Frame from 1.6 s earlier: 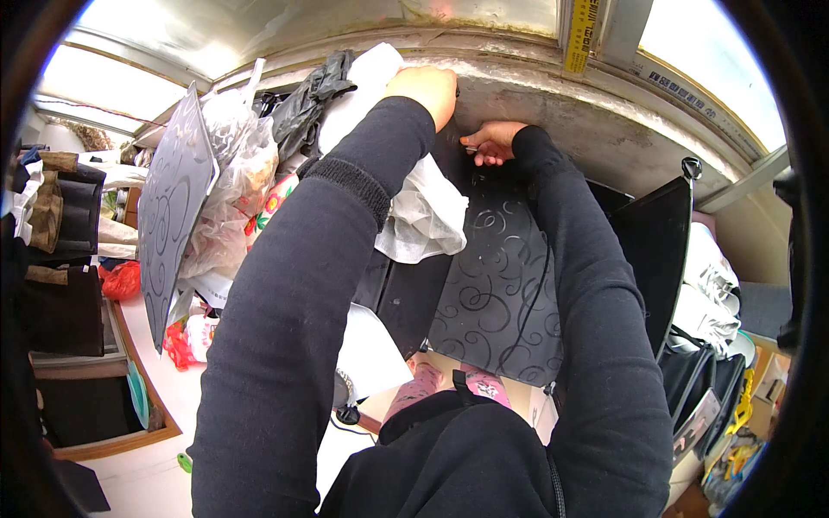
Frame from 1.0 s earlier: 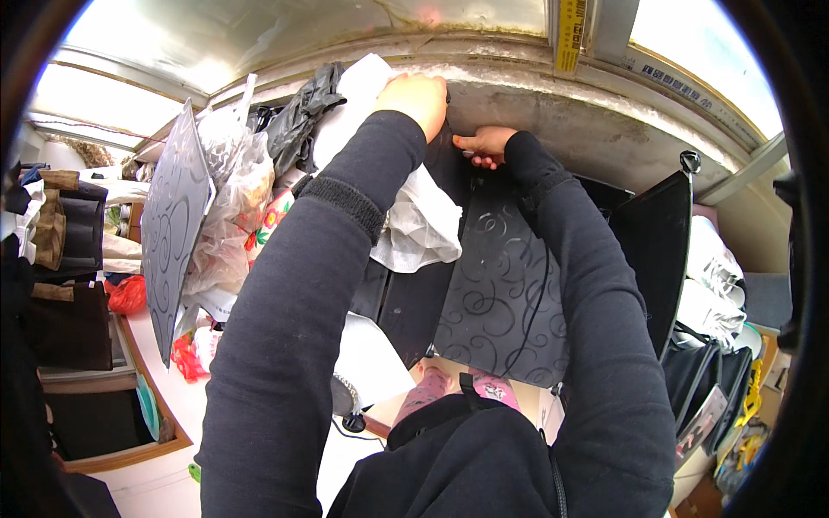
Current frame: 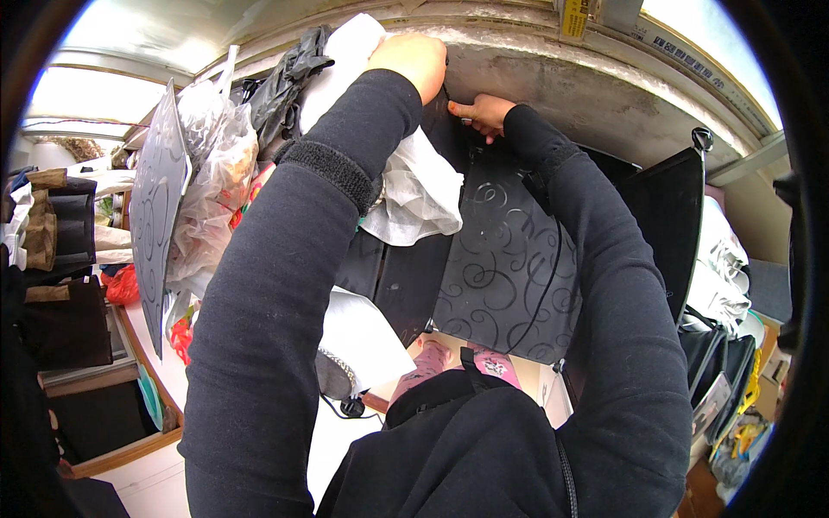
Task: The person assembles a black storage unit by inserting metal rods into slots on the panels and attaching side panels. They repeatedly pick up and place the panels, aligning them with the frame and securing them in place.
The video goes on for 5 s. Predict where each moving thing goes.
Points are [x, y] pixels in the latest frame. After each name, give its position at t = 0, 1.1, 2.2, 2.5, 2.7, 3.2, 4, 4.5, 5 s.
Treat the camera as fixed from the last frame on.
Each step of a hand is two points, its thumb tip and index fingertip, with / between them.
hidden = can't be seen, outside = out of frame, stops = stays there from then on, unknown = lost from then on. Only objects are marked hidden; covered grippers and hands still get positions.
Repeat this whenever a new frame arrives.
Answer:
narrow black panel: [565, 158] [561, 156] [553, 152] [549, 150] [550, 150] [560, 150] [565, 154] [582, 157] [556, 149]
left hand: [432, 62]/[426, 54] [432, 62]/[426, 53] [431, 67]/[425, 53] [428, 66]/[422, 51] [429, 66]/[417, 55] [424, 69]/[421, 51] [425, 67]/[418, 53] [504, 122]/[483, 94] [593, 184]/[589, 159]
right hand: [445, 106]/[473, 126] [444, 100]/[472, 125] [505, 125]/[507, 127] [606, 158]/[604, 163] [620, 160]/[613, 164] [618, 151]/[608, 157] [612, 167]/[603, 171] [598, 190]/[590, 199] [600, 184]/[581, 191]

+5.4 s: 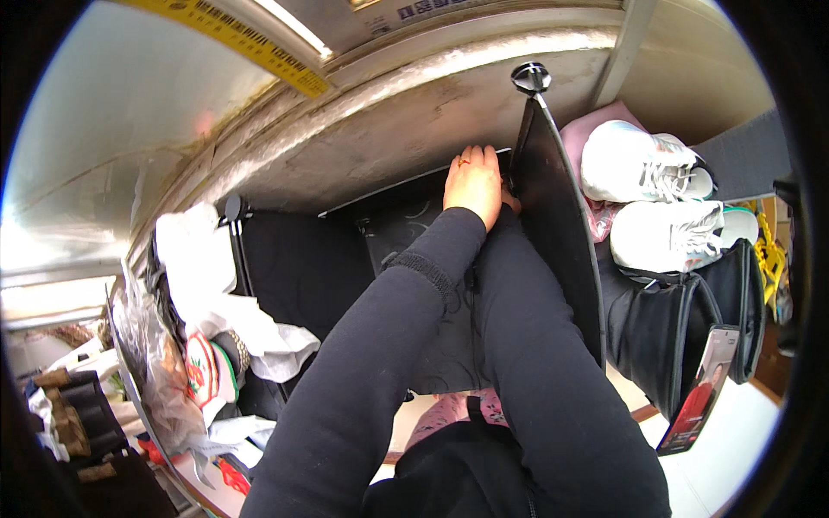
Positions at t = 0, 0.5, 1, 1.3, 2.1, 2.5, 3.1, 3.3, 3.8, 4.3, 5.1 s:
left hand: [496, 179]/[489, 150] [501, 159]/[501, 155] [503, 155]/[499, 155] [503, 157]/[500, 155] [495, 153]/[487, 150] [485, 154]/[475, 158] [470, 157]/[465, 156] [429, 169]/[424, 170] [447, 163]/[443, 163] [441, 162]/[438, 160] [449, 163]/[448, 159]
right hand: [502, 177]/[485, 191] [498, 173]/[482, 185] [498, 170]/[482, 181] [497, 167]/[481, 178] [506, 163]/[488, 169] [512, 170]/[494, 175] [512, 170]/[494, 174] [511, 171]/[497, 174] stops

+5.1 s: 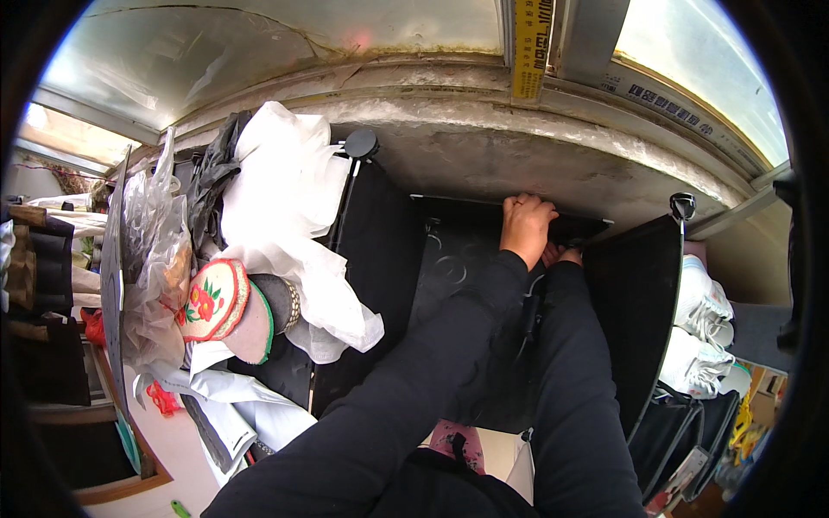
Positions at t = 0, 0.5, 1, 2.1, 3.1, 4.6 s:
narrow black panel: [508, 219] [508, 222] [507, 225] [541, 246] [568, 419] outside
left hand: [552, 214]/[552, 211] [553, 219]/[551, 215] [554, 219]/[553, 217] [547, 219]/[538, 219] outside unknown
right hand: [574, 245]/[559, 242] [570, 241]/[558, 238] [573, 242]/[558, 240] [552, 237]/[533, 239] [543, 374]/[519, 377] outside

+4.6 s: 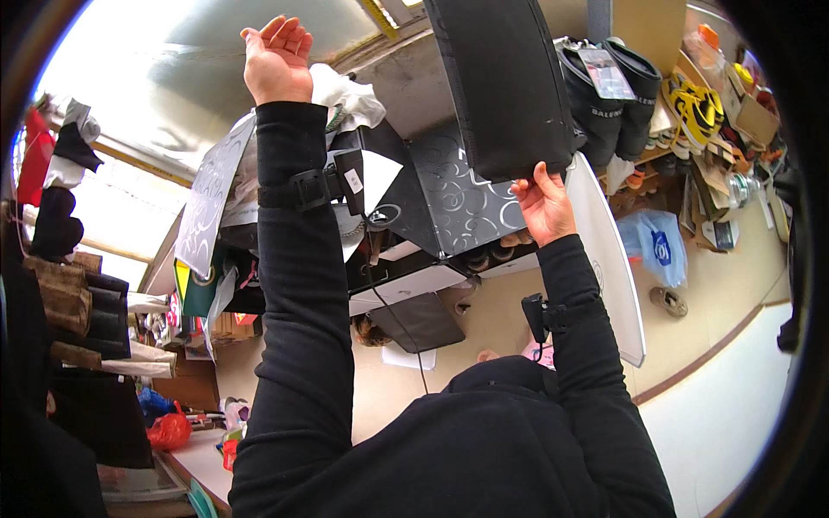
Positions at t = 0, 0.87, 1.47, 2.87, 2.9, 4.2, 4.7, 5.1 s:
narrow black panel: [503, 80] [413, 69] hidden [671, 123] [671, 123] [695, 122] [725, 58] [720, 56]
left hand: [243, 37]/[280, 22] [232, 452]/[267, 457] [450, 343]/[457, 347] [488, 367]/[499, 368] [489, 366]/[500, 368] [499, 355]/[509, 358] [505, 356]/[515, 359] [502, 363]/[512, 364]
right hand: [541, 166]/[539, 161] [500, 175]/[498, 165] unknown

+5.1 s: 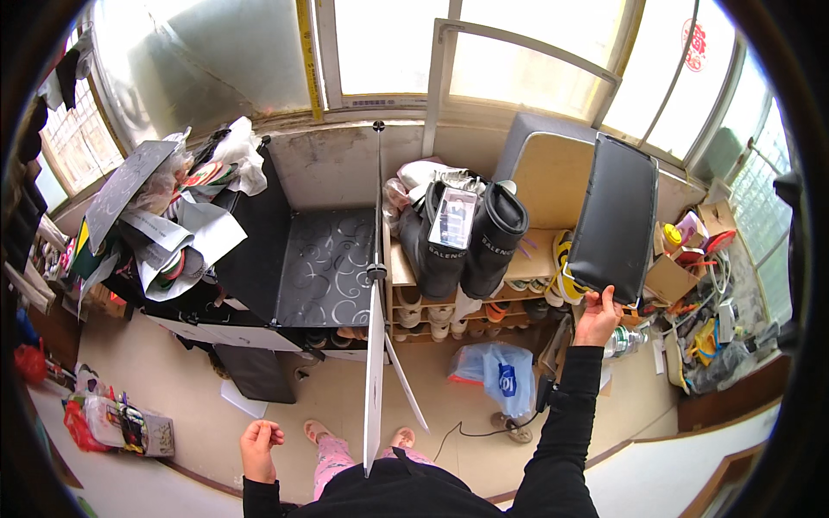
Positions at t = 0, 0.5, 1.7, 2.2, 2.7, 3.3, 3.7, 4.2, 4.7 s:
narrow black panel: [614, 219] [709, 374] hidden hidden hidden hidden hidden hidden hidden
left hand: [264, 423]/[273, 428] [288, 388]/[293, 394] [296, 386]/[300, 393] [295, 410]/[300, 419] [255, 412]/[261, 419] [214, 434]/[220, 437] [219, 472]/[225, 472] [245, 481]/[249, 479] [257, 479]/[262, 477]
right hand: [612, 287]/[610, 291] [660, 434]/[658, 432] unknown

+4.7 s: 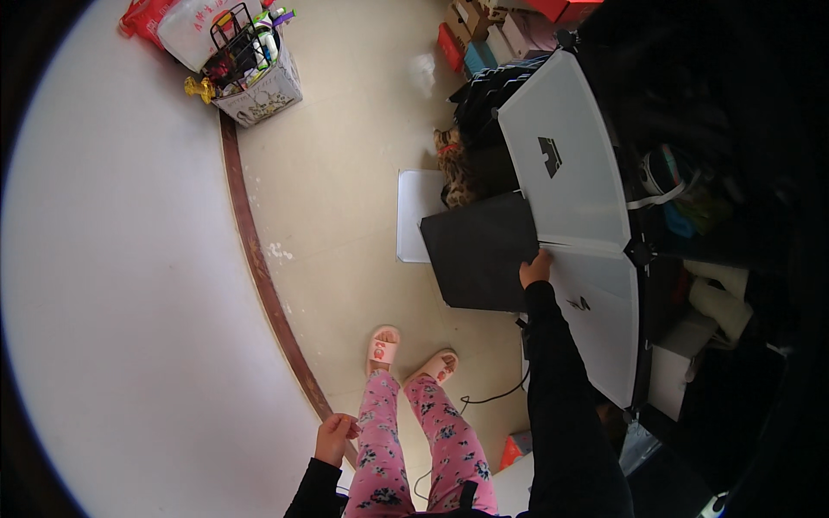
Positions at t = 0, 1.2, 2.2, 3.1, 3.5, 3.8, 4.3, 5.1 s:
large black panel: [482, 253] [437, 274] [443, 279] [460, 361] outside [591, 483] [590, 512] [583, 507]
left hand: [347, 418]/[355, 422] [339, 388]/[346, 394] [341, 369]/[347, 374] [332, 377]/[319, 350] [321, 351]/[313, 299] [426, 406]/[460, 354] [540, 459]/[549, 442] [507, 423]/[521, 405]
right hand: [524, 262]/[542, 248] [463, 282]/[472, 272] [505, 270]/[513, 270] [533, 414]/[538, 407] outside outside outside outside

